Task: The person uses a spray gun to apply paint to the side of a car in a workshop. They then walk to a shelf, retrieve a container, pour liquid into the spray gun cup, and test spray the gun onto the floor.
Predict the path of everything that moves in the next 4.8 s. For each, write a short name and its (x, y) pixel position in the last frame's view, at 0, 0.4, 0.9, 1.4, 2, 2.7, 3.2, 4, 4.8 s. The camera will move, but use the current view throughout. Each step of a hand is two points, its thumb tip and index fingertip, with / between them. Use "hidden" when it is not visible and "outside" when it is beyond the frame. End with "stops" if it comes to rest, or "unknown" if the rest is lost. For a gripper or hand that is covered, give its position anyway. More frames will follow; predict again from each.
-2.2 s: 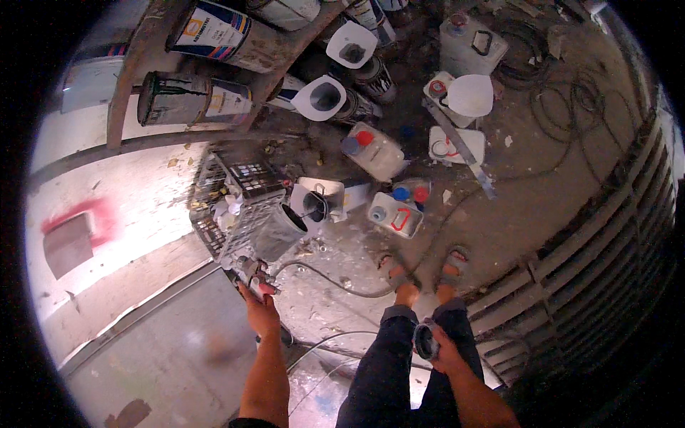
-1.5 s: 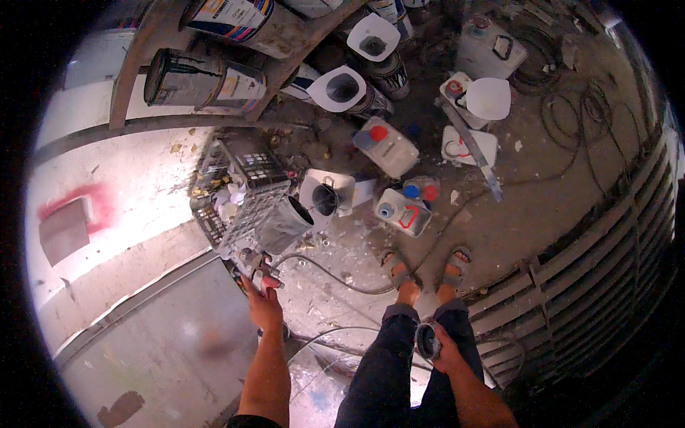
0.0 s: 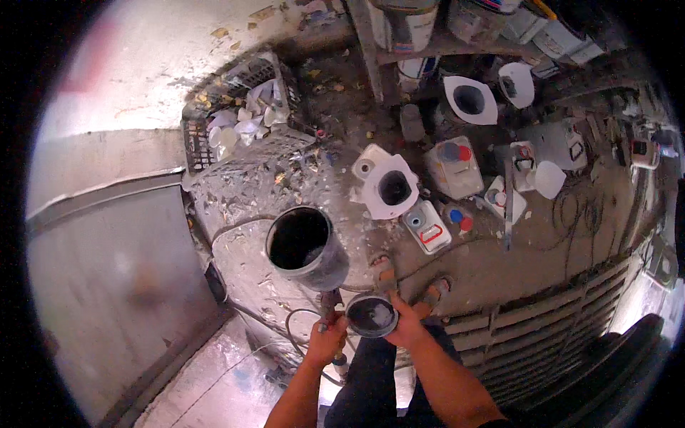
spray gun with gray paint cup: (321, 273) (283, 281) (263, 295) (266, 292) (262, 287) (279, 268) (299, 271) (309, 279) (313, 267)
round spray gun cup lid: (371, 316) (333, 311) (314, 313) (316, 311) (311, 311) (340, 300) (364, 301) (379, 305) (389, 299)
mixing cup with white paper strainer: (392, 188) (392, 188) (399, 187) (401, 187) (434, 194) hidden hidden hidden hidden
long gray air hose: (291, 319) (271, 319) (331, 342) (331, 343) (266, 335) hidden hidden hidden hidden
left hand: (346, 319)/(346, 321) (316, 318)/(317, 325) (298, 324)/(300, 327) (301, 322)/(301, 325) (298, 317)/(299, 324) (323, 315)/(326, 321) (352, 318)/(353, 324) (358, 330)/(353, 316) (362, 321)/(360, 323)
right hand: (391, 294)/(369, 297) (380, 251)/(390, 239) (389, 208)/(410, 188) (392, 205)/(414, 185) (429, 216)/(454, 186) (643, 120)/(655, 105) unknown

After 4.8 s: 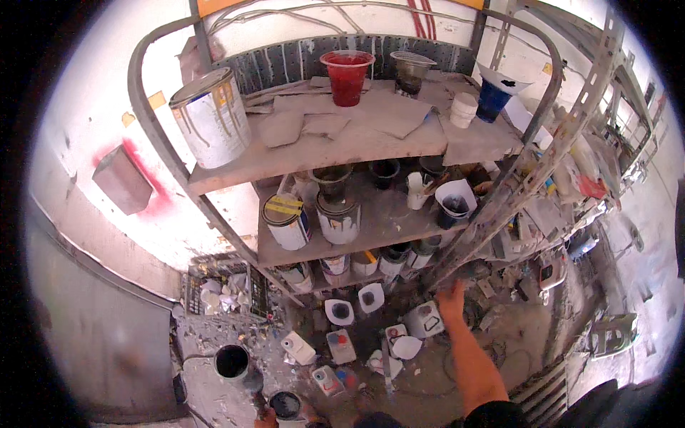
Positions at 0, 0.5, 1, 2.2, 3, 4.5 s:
spray gun with gray paint cup: (247, 380) (219, 364) (229, 350) outside outside outside
round spray gun cup lid: (285, 404) (258, 392) (258, 384) hidden outside outside
left hand: (269, 411)/(268, 414) (247, 397)/(251, 403) (238, 388)/(237, 393) outside outside outside
right hand: (438, 293)/(452, 280) (411, 396)/(411, 390) (360, 402)/(366, 398) (394, 411)/(395, 406) outside (289, 419)/(295, 410)

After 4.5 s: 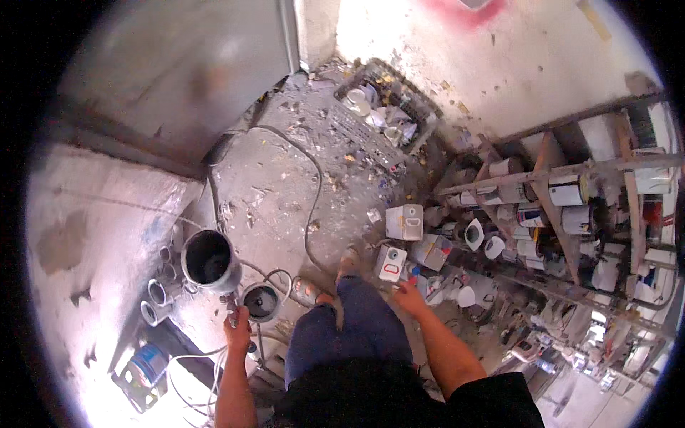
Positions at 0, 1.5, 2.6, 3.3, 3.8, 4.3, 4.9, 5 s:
spray gun with gray paint cup: (223, 280) (322, 214) (332, 218) (336, 219) (331, 221) (340, 212) (377, 249) (378, 248)
round spray gun cup lid: (260, 302) (314, 226) (315, 222) (321, 230) hidden hidden (382, 276) (392, 277)
white rectangular solvent can with open spout: (405, 223) (408, 212) (386, 218) (397, 208) (408, 220) (412, 223) stops
long gray air hose: (283, 274) (269, 209) (249, 211) (262, 208) (286, 201) (303, 199) (336, 219) (338, 219)
left hand: (245, 308)/(246, 311) (305, 219)/(300, 220) (304, 226)/(303, 223) (307, 227)/(308, 225) (316, 226)/(314, 222) (330, 223)/(332, 218) (361, 254)/(358, 252) (362, 253)/(359, 252)
right hand: (391, 293)/(397, 286) (408, 229)/(413, 208) (391, 219)/(382, 213) (405, 228)/(410, 206) (403, 230)/(421, 219) (394, 234)/(404, 229) (398, 271)/(382, 257) (406, 274)/(391, 260)

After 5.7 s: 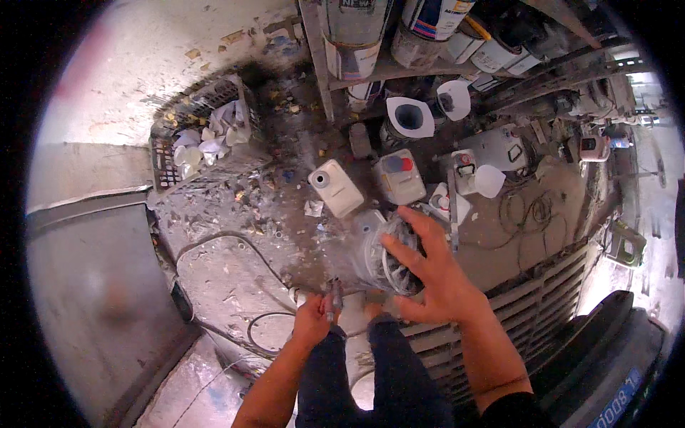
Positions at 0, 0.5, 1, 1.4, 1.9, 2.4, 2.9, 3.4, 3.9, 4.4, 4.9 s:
spray gun with gray paint cup: (355, 267) (383, 270) (400, 278) (408, 291) (405, 296) (390, 300) (377, 264) (255, 290) (241, 332) (254, 423) outside
round spray gun cup lid: (401, 257) (436, 262) (467, 276) (477, 298) (474, 296) (437, 309) (391, 253) (209, 285) (210, 338) outside outside
long flat paint stirring stick: (453, 203) (453, 203) (453, 203) (453, 203) (453, 203) (453, 203) (453, 203) (455, 205) (477, 252) (291, 249) (217, 349)
long gray air hose: (253, 323) (264, 321) (266, 316) (266, 312) (270, 308) (283, 302) (302, 290) (309, 290) (279, 305) (242, 384) (275, 406)
left hand: (331, 304)/(326, 308) (349, 310)/(346, 310) (365, 308)/(361, 307) (371, 312)/(365, 311) (365, 320)/(363, 314) (360, 315)/(359, 307) (364, 288)/(361, 291) (295, 303)/(294, 299) (277, 344)/(276, 349) (271, 414)/(280, 420) outside
right hand: (399, 296)/(389, 235) (425, 295)/(422, 247) (449, 305)/(454, 268) (463, 327)/(464, 299) (453, 316)/(477, 270) (436, 307)/(464, 264) (465, 227)/(461, 226) (456, 207)/(461, 206) (477, 255)/(478, 253) (291, 252)/(298, 250) (210, 347)/(215, 345)

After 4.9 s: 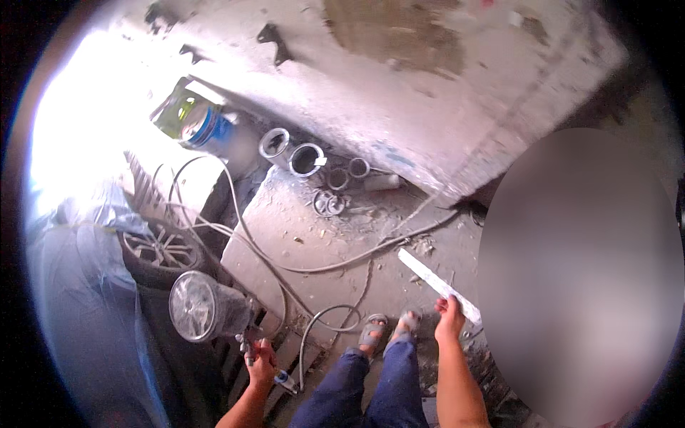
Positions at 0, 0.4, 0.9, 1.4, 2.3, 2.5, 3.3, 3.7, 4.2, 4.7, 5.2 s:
spray gun with gray paint cup: (232, 317) (253, 364) (313, 393) (255, 320) (217, 260) (221, 247) (248, 124) (255, 142) (246, 148) (247, 154) (259, 146)
round spray gun cup lid: (194, 306) (221, 371) (291, 402) (248, 310) (200, 262) (216, 243) (259, 79) (255, 112) (243, 117) (243, 128) (261, 121)
long flat paint stirring stick: (439, 285) (356, 200) (323, 169) (313, 178) (329, 182) (330, 176) stops
long gray air hose: (326, 310) (314, 316) (331, 340) (276, 304) (249, 244) (251, 228) (207, 225) (250, 250) (248, 257) (244, 253) (244, 236)
left hand: (266, 342)/(269, 354) (285, 366)/(287, 378) (344, 397)/(333, 392) (272, 330)/(276, 338) (228, 258)/(230, 269) (230, 244)/(232, 253) (231, 194)/(224, 190) (277, 291)/(278, 294) (264, 296)/(268, 299) (259, 284)/(261, 289) (252, 253)/(253, 259)
right hand: (452, 297)/(446, 295) (366, 204)/(361, 207) (327, 166)/(328, 174) (344, 216)/(353, 222) (332, 194)/(341, 183) (319, 188)/(328, 169) (235, 161)/(237, 158) (261, 175)/(260, 180) (251, 179)/(251, 180) (249, 182)/(249, 183) (256, 178)/(259, 176)

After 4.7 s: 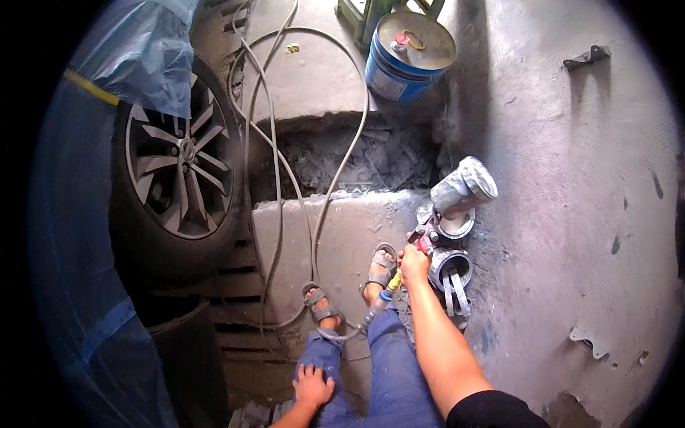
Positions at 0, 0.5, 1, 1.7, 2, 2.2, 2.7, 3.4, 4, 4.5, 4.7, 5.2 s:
spray gun with gray paint cup: (443, 205) (455, 198) (452, 192) (448, 185) (448, 187) (444, 187) (459, 187) (462, 193) (451, 187) (450, 182) (446, 179) (447, 185)
round spray gun cup lid: (478, 178) (489, 180) (487, 173) (480, 163) (481, 167) (476, 167) (497, 171) (504, 185) (484, 168) (483, 160) (478, 154) (480, 164)
long gray air hose: (338, 338) (350, 308) (347, 291) (343, 288) (345, 292) (343, 293) (345, 283) (342, 282) (343, 294) stops
left hand: (332, 377)/(322, 367) (355, 363)/(343, 351) (358, 355)/(351, 347) (357, 353)/(350, 346) (356, 353)/(349, 346) (355, 353)/(349, 345) (356, 352)/(349, 346) (356, 351)/(348, 344) (355, 349)/(349, 342) (351, 353)/(345, 346) stops
right hand: (409, 244)/(406, 238) (416, 235)/(416, 229) (419, 211)/(414, 225) (414, 203)/(412, 216) (411, 209)/(410, 219) (410, 212)/(410, 219) (422, 218)/(421, 214) (415, 219)/(415, 213) (414, 221)/(415, 214) (415, 209)/(414, 208) (414, 205)/(413, 213) (412, 208)/(409, 219)

